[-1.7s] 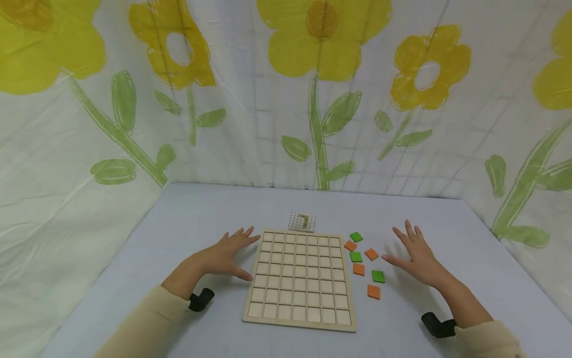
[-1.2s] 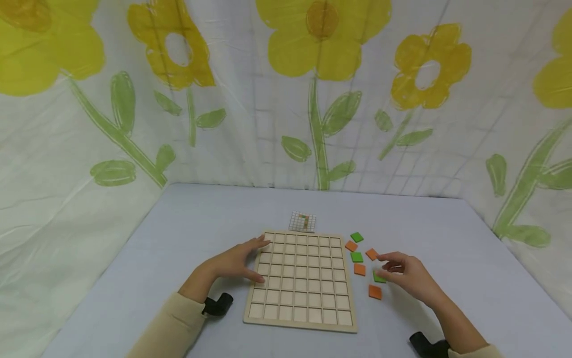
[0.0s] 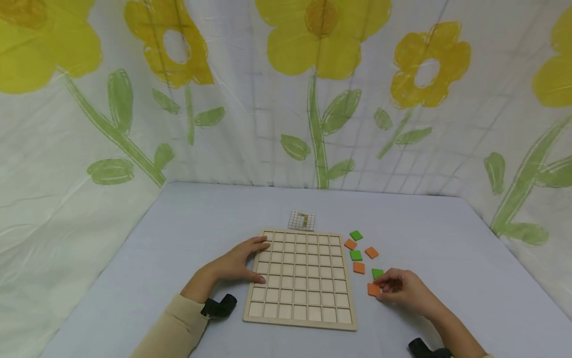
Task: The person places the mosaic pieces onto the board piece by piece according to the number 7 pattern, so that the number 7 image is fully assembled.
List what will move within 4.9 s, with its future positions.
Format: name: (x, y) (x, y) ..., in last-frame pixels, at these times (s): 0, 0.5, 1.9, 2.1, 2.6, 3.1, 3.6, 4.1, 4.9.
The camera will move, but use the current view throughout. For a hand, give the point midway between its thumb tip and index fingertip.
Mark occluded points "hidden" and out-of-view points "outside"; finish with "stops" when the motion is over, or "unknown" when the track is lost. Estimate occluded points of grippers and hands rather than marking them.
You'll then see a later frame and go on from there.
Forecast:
orange square tile: (374, 289) (373, 290) (321, 246) (312, 244) (295, 239) (289, 243) stops
right hand: (371, 291) (371, 292) (318, 248) (310, 246) (292, 241) (285, 244) stops

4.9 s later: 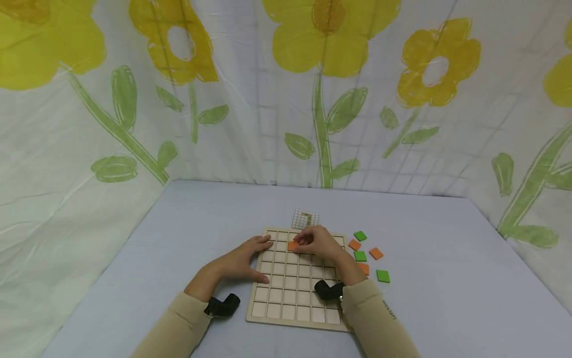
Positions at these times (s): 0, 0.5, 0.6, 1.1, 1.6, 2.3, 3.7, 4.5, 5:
green square tile: (382, 276) (382, 276) (382, 276) (382, 276) (382, 276) (382, 276) (384, 277) (380, 269) (362, 256)
right hand: (290, 247) (293, 241) (295, 240) (327, 240) (350, 254) (382, 275) (381, 279) (378, 270) (360, 257)

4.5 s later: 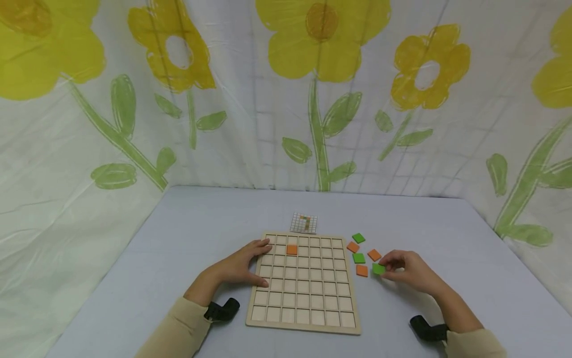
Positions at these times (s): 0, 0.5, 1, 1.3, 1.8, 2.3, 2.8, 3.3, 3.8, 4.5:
green square tile: (378, 270) (360, 257) (337, 248) (324, 244) (310, 242) (302, 246) stops
right hand: (376, 271) (358, 259) (335, 251) (322, 246) (308, 243) (300, 247) stops

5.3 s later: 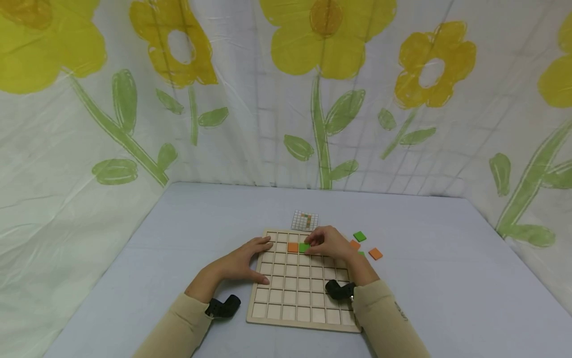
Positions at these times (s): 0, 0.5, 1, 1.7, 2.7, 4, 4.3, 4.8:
orange square tile: (362, 269) (362, 269) (362, 269) (362, 269) (363, 269) (361, 264) (353, 258) (337, 249)
right hand: (301, 249) (313, 242) (339, 249) (360, 261) (362, 270) (360, 265) (351, 259) (335, 251)

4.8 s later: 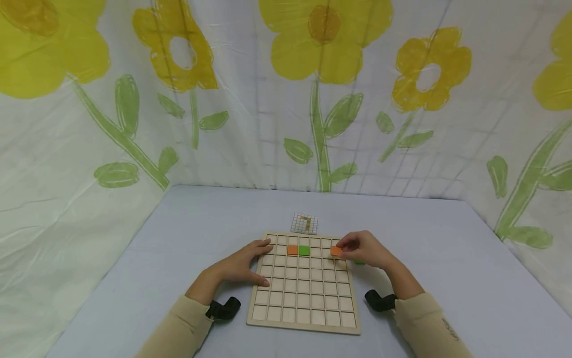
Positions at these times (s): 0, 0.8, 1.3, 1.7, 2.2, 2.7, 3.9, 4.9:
orange square tile: (336, 251) (319, 244) (313, 243) (315, 246) (315, 249) stops
right hand: (334, 253) (317, 246) (311, 245) (313, 249) (313, 251) (313, 251) (313, 252) (330, 247)

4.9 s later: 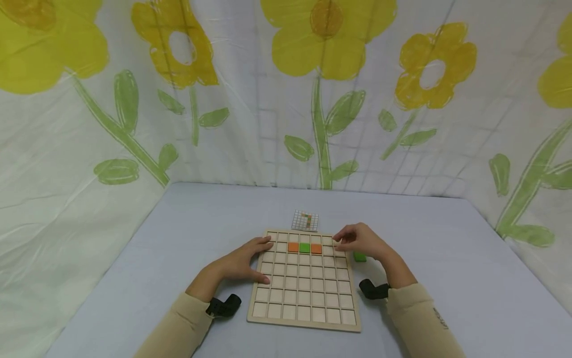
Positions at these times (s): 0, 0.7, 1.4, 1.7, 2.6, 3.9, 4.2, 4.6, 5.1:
green square tile: (359, 258) (359, 258) (359, 257) (359, 257) (360, 256) (338, 252) (329, 252) (321, 253) (318, 256)
right hand: (331, 245) (355, 252) (357, 257) (356, 258) (358, 257) (334, 253) (326, 254) (318, 254) (313, 257)

